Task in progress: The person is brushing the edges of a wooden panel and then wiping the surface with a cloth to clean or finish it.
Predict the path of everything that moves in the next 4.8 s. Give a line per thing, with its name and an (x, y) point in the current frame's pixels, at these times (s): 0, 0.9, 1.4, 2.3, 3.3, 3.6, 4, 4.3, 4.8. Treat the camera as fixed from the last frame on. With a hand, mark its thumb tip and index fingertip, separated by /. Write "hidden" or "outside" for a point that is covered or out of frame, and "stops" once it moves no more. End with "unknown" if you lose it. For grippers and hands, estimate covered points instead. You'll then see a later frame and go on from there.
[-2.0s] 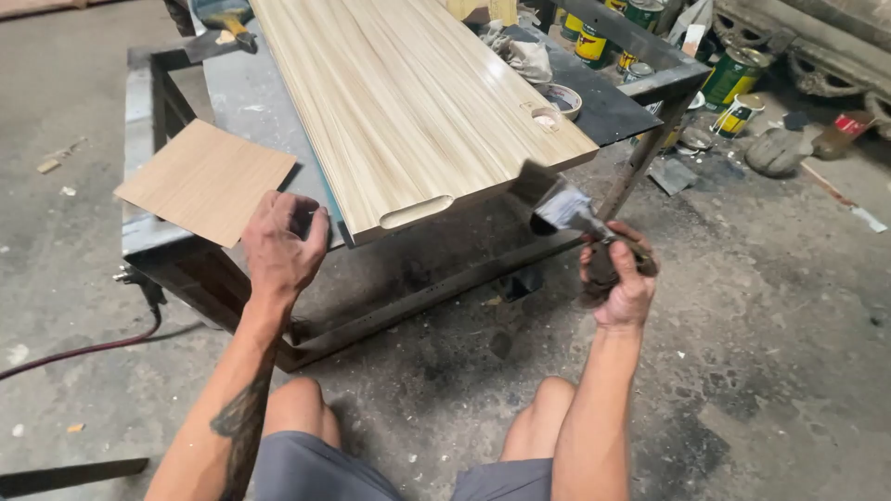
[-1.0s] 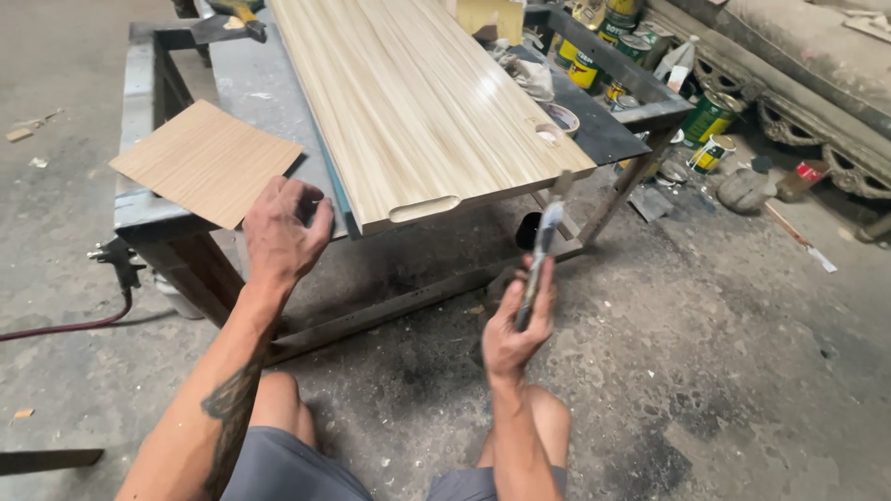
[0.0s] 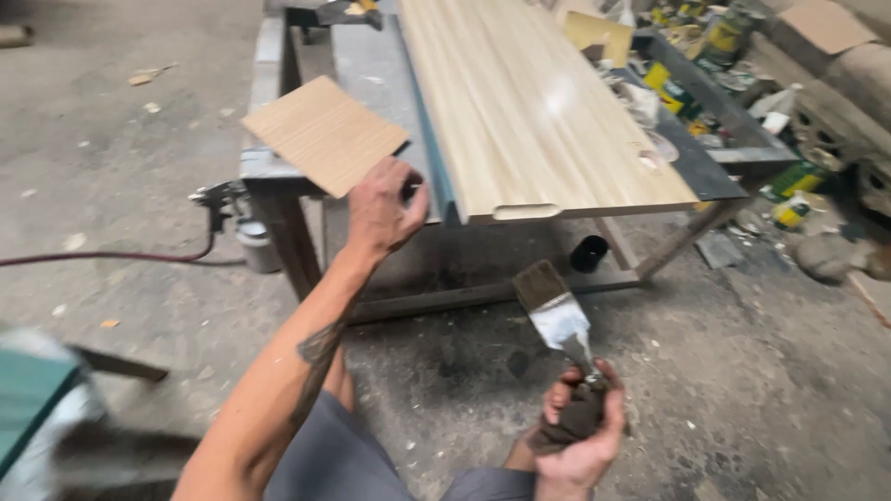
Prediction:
flat paintbrush with dark handle: (568, 334) (347, 399) (419, 366) (372, 288) (188, 358) (143, 355) (146, 347) (154, 341) (154, 347)
small dark brown rag: (574, 420) (489, 491) (518, 373) (555, 280) (570, 251) (565, 260) (564, 260) (569, 256) (588, 255)
left hand: (422, 187)/(417, 186) (380, 415)/(368, 414) (479, 368)/(477, 375) (393, 309)/(380, 294) (210, 369)/(165, 385) (164, 364)/(147, 379) (157, 367)/(102, 372) (158, 359)/(109, 364) (164, 365)/(117, 381)
right hand: (618, 395)/(598, 367) (511, 457)/(499, 447) (507, 364)/(487, 360) (557, 262)/(557, 269) (558, 240)/(567, 240) (558, 244)/(556, 247) (555, 243)/(557, 250) (558, 240)/(564, 247) (578, 239)/(582, 244)

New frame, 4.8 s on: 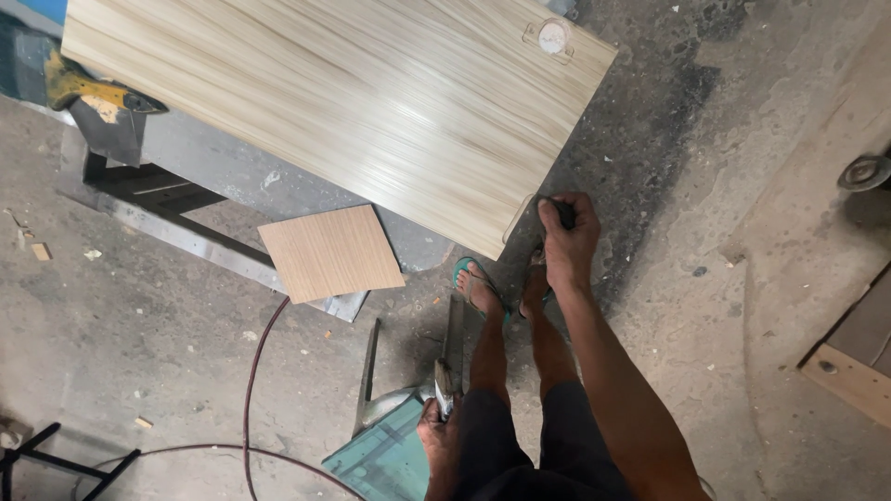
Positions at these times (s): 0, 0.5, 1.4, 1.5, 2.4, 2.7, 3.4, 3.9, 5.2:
flat paintbrush with dark handle: (444, 397) (446, 397) (452, 391) (453, 391) (453, 389) (456, 388) (457, 387) (460, 387) (467, 385)
small dark brown rag: (561, 213) (548, 214) (538, 240) (533, 239) (537, 240) (550, 228) (546, 220) (582, 230) (556, 237)
left hand: (457, 398)/(455, 413) (458, 398)/(456, 416) (463, 392)/(462, 406) (464, 393)/(462, 408) (465, 393)/(462, 405) (466, 388)/(465, 402) (468, 389)/(465, 405) (471, 391)/(468, 403) (478, 389)/(474, 405)
right hand: (546, 202)/(551, 203) (531, 205)/(536, 203) (516, 235)/(522, 239) (512, 235)/(517, 240) (514, 236)/(518, 241) (523, 226)/(529, 228) (524, 215)/(528, 217) (562, 217)/(565, 217) (534, 232)/(536, 236)

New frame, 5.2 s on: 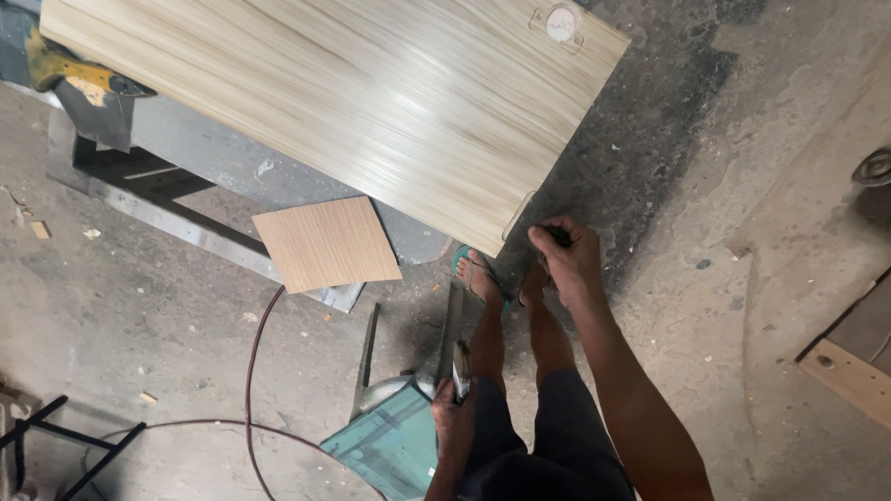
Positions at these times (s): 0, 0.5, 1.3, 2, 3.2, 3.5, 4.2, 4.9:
flat paintbrush with dark handle: (461, 379) (460, 379) (466, 380) (467, 378) (470, 348) (525, 346) (601, 282) (577, 260)
small dark brown rag: (555, 235) (537, 237) (539, 238) (534, 235) (546, 345) (553, 398) (620, 325) (575, 313)
left hand: (473, 383)/(468, 399) (472, 383)/(471, 393) (477, 383)/(470, 399) (477, 381)/(472, 394) (491, 351)/(492, 369) (526, 339)/(546, 339) (560, 383)/(536, 363) (524, 391)/(508, 370)
right hand: (532, 229)/(535, 232) (512, 236)/(516, 240) (514, 236)/(518, 241) (511, 233)/(515, 240) (533, 341)/(538, 295) (539, 402)/(532, 371) (622, 318)/(621, 293) (584, 304)/(591, 280)

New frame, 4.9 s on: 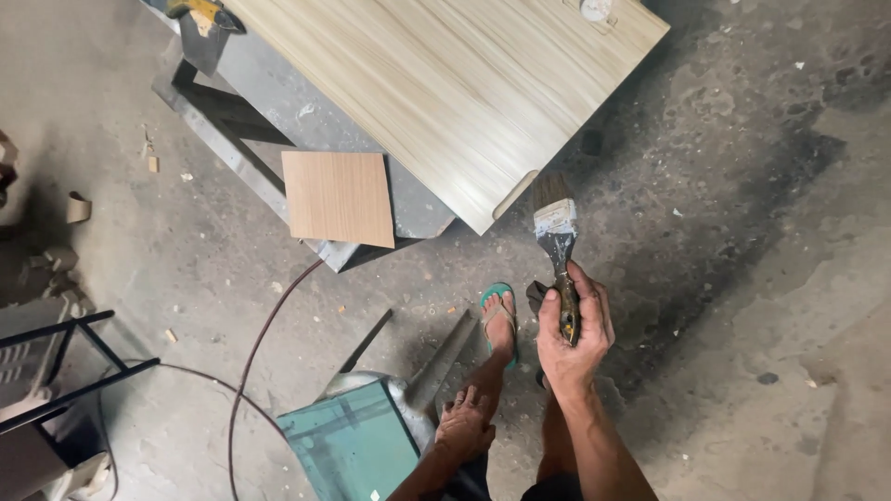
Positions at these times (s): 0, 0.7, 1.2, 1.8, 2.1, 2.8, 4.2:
flat paintbrush with dark handle: (558, 241) (540, 247) (528, 258) (536, 266) (523, 264) (528, 258) (574, 250)
small dark brown rag: (543, 302) (529, 303) (518, 314) (528, 322) (518, 318) (526, 315) (620, 286)
left hand: (494, 427)/(485, 400) (489, 426)/(481, 397) (484, 426)/(480, 395) (483, 424)/(480, 390) (481, 423)/(479, 394) (482, 422)/(479, 395) (556, 430)/(538, 407)
right hand: (555, 293)/(571, 269) (542, 294)/(555, 272) (532, 307)/(545, 281) (538, 320)/(555, 294) (530, 313)/(542, 284) (537, 307)/(551, 280) (623, 264)/(602, 249)

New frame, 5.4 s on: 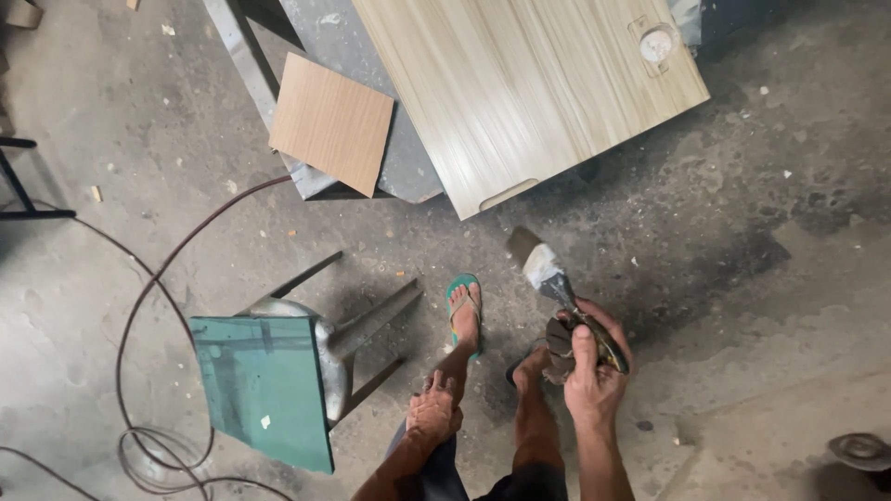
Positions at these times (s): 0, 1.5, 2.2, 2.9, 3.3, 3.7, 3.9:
flat paintbrush with dark handle: (555, 284) (697, 349) (821, 315) (789, 14) (796, 1) outside outside
small dark brown rag: (561, 345) (713, 426) outside outside outside outside outside
left hand: (457, 411)/(451, 381) (442, 359)/(443, 388) (637, 460)/(607, 419) (732, 393)/(658, 373) (789, 331)/(712, 324) (784, 328)/(714, 325) (780, 326)/(713, 324)
right hand: (581, 328)/(577, 308) (736, 363)/(714, 369) outside/(866, 315) outside outside outside outside

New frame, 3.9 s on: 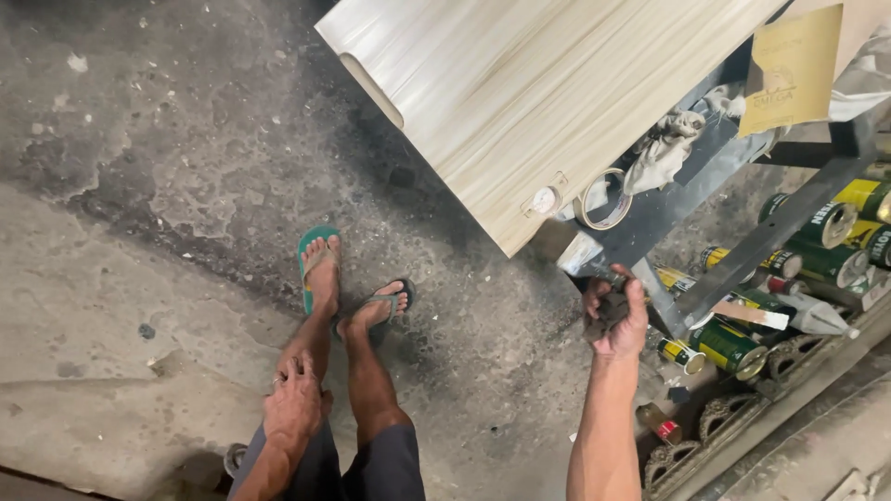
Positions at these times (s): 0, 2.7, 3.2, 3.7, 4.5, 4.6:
flat paintbrush with dark handle: (593, 264) (712, 189) (700, 162) (562, 158) (251, 216) (221, 239)
small dark brown rag: (608, 312) (741, 258) (755, 227) (634, 260) (290, 372) (255, 375)
right hand: (631, 283)/(615, 272) (767, 221)/(731, 201) (779, 180)/(724, 155) (654, 191)/(598, 164) (330, 309)/(318, 253) (291, 318)/(288, 265)

